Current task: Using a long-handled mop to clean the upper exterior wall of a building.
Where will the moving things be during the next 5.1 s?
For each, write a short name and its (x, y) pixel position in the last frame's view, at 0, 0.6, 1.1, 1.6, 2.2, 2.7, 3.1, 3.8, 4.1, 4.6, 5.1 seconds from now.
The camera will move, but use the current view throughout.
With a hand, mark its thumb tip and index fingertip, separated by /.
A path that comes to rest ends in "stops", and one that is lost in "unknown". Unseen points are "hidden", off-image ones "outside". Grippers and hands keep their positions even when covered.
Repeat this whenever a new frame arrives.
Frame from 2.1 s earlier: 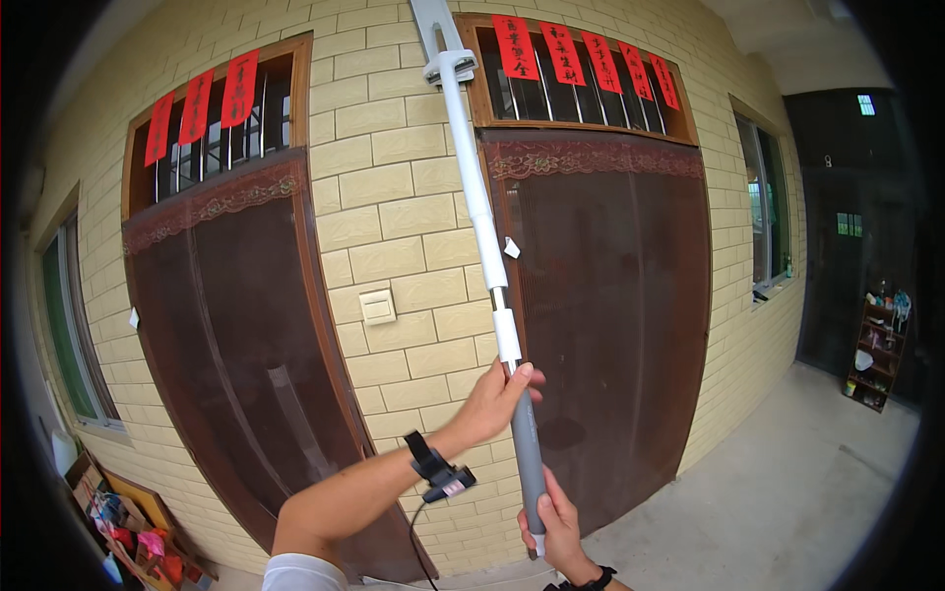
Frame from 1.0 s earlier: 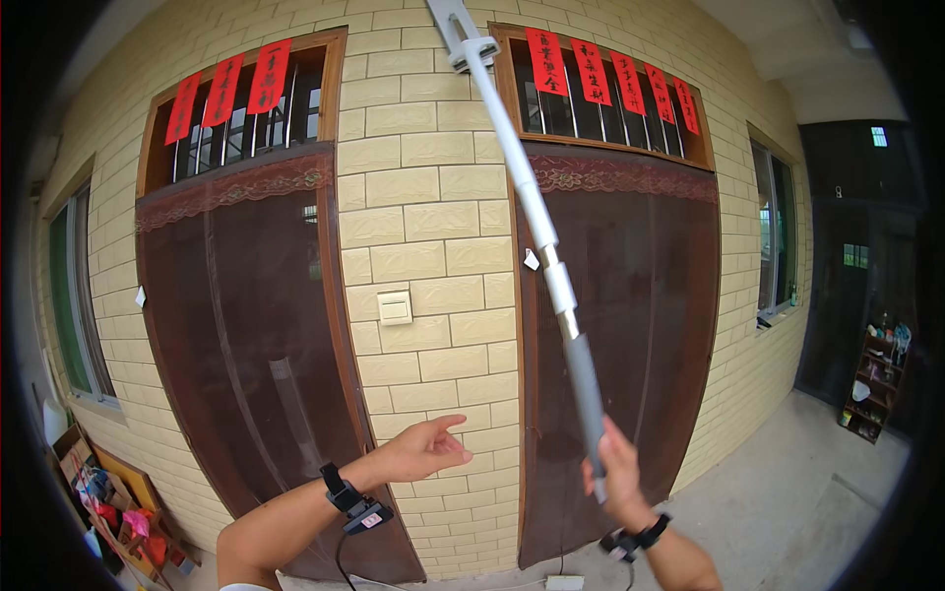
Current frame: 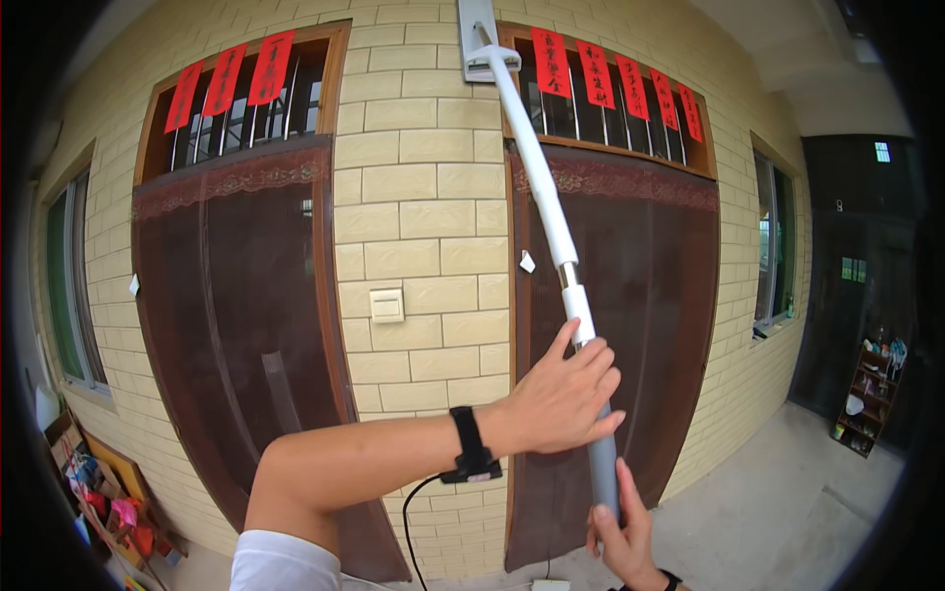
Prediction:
white long-handled flat mop with gray grip: (565, 263) (517, 8) (541, 331) (542, 50) (575, 81) (562, 133) (487, 312) (543, 316) (554, 338) (486, 339) (403, 328)
left hand: (620, 409)/(598, 383) (440, 533)/(466, 487) (306, 578)/(305, 547) (343, 582)/(349, 553) (303, 574)/(307, 558) (391, 558)/(389, 521) (513, 391)/(498, 363) (576, 381)/(558, 366) (590, 399)/(572, 382) (521, 412)/(482, 363) (421, 377)/(389, 319)
right hand: (600, 502)/(623, 453) (605, 107)/(607, 82) (549, 575)/(580, 537) (637, 215)/(647, 169) (673, 261)/(660, 195) (630, 328)/(632, 264) (528, 556)/(550, 516) (554, 545)/(574, 504) (579, 550)/(597, 513) (531, 559)/(545, 526) (462, 545)/(460, 525)

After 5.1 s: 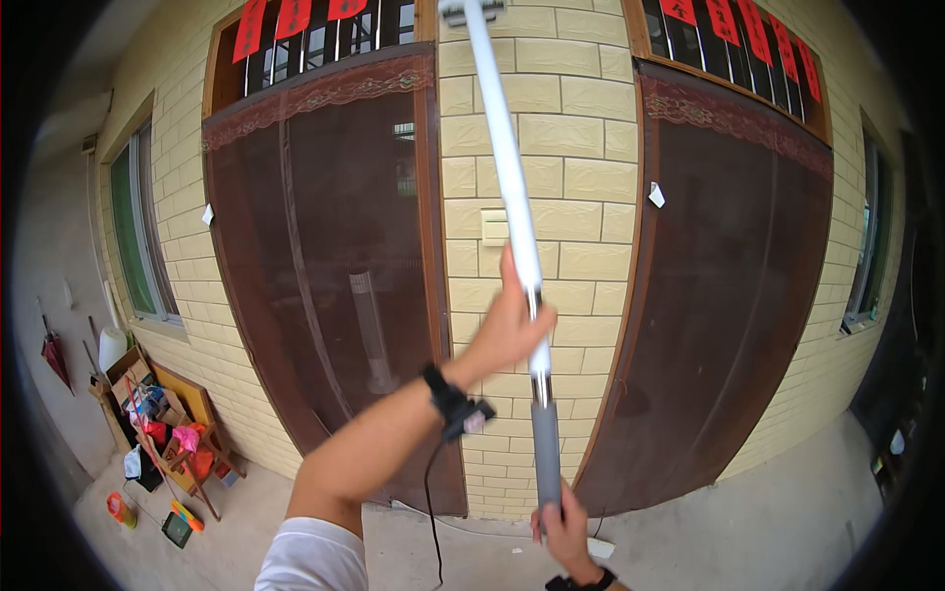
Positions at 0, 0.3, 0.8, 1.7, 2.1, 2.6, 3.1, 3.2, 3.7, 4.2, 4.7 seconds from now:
white long-handled flat mop with gray grip: (524, 251) (492, 262) (484, 315) (597, 406) (658, 335) (588, 450) (623, 412) (630, 382) (563, 481) (567, 476) (596, 368)
left hand: (543, 311)/(511, 240) (504, 339)/(475, 270) (485, 440)/(457, 375) (586, 549)/(578, 537) (671, 293)/(651, 256) (585, 574)/(579, 544) (647, 375)/(632, 346) (646, 326)/(627, 280) (572, 585)/(561, 564) (573, 582)/(565, 573) (619, 399)/(607, 375)
right hand: (546, 506)/(548, 482) (507, 510)/(486, 520) (475, 570)/(464, 581) outside (601, 584)/outside outside outside outside outside outside outside

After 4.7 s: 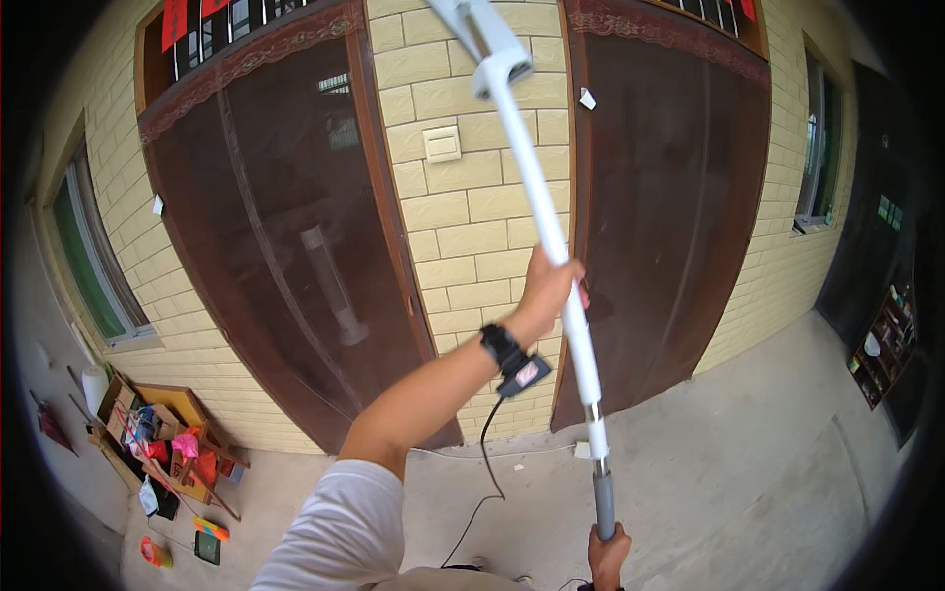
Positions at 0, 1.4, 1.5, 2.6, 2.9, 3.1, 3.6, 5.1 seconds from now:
white long-handled flat mop with gray grip: (557, 254) (539, 383) (539, 384) (554, 438) (536, 407) (536, 419) (489, 470) (405, 225)
left hand: (582, 273)/(567, 255) (574, 444)/(562, 438) (574, 443)/(561, 437) (575, 493)/(565, 492) (567, 464)/(555, 457) (553, 486)/(544, 480) (506, 523)/(498, 523) (414, 174)/(418, 178)
right hand: (594, 531)/(603, 539) outside outside outside outside outside outside (485, 560)/(480, 543)

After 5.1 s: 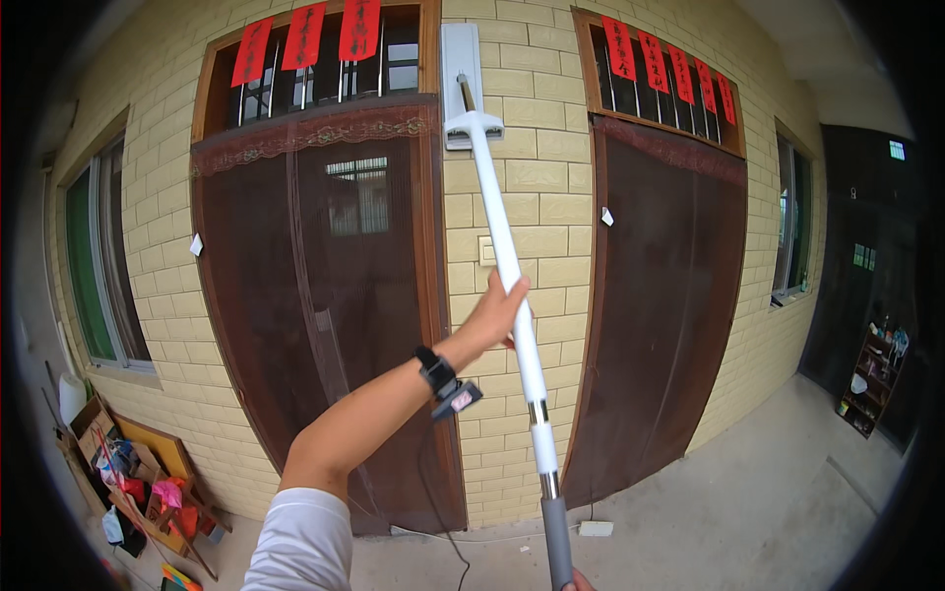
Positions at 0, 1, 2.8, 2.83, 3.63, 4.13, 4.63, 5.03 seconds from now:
white long-handled flat mop with gray grip: (520, 310) (526, 114) (594, 49) (585, 39) (532, 268) (548, 402) (554, 414) (538, 421)
left hand: (526, 273)/(516, 276) (538, 328)/(539, 265) (361, 453)/(373, 458) (361, 454)/(373, 459) (439, 408)/(452, 399) (550, 363)/(560, 381) (560, 361)/(567, 381) (541, 350)/(551, 376)
right hand: (571, 581)/(558, 572) (612, 312)/(618, 272) (652, 172)/(654, 170) (650, 144)/(651, 151) (527, 464)/(549, 437) (530, 518)/(527, 503) (530, 518)/(546, 521) (517, 537)/(523, 532)

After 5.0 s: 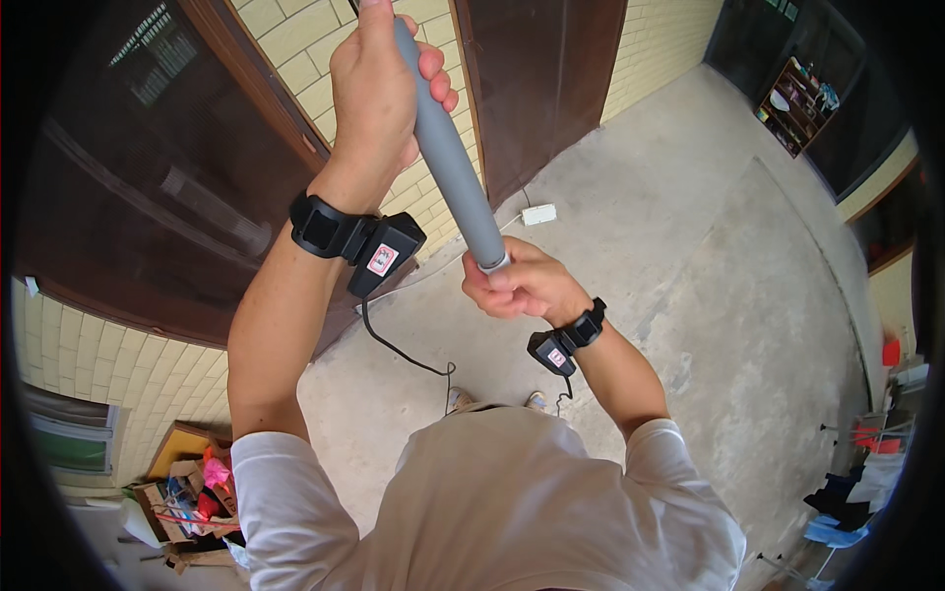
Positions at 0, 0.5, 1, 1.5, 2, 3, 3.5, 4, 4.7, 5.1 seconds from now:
white long-handled flat mop with gray grip: (422, 103) (397, 123) (406, 133) (384, 146) (358, 151) (397, 157) (402, 161) (417, 148) (412, 166) outside
left hand: outside/(413, 30) (357, 17)/(388, 53) (367, 22)/(395, 62) (346, 32)/(378, 71) (326, 39)/(363, 82) (375, 35)/(402, 77) (378, 44)/(403, 86) (417, 50)/(420, 84) (427, 80)/(418, 101) (583, 134)/(573, 149)
right hand: (479, 291)/(482, 278) (433, 271)/(445, 274) (427, 273)/(448, 284) (407, 298)/(424, 298) (419, 350)/(431, 333) (424, 318)/(441, 312) (431, 325)/(435, 316) (450, 275)/(463, 271) (440, 314)/(453, 289) (548, 327)/(579, 301)

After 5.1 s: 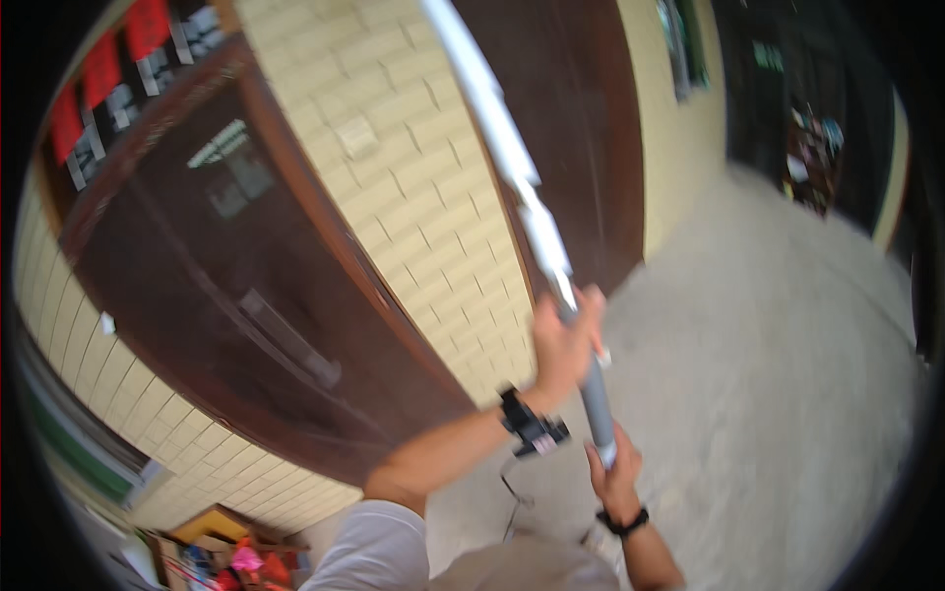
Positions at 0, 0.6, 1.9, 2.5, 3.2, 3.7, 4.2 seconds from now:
white long-handled flat mop with gray grip: (524, 185) (656, 232) (735, 529) (723, 507) (729, 499) (724, 539) (708, 533)
left hand: (591, 296)/(587, 308) (726, 350)/(727, 354) (715, 455)/(707, 454) (730, 441)/(715, 444) (752, 447)/(737, 453) (751, 502)/(733, 504) (729, 487)/(718, 489)
right hand: (588, 447)/(611, 422) (713, 519)/(726, 502) unknown

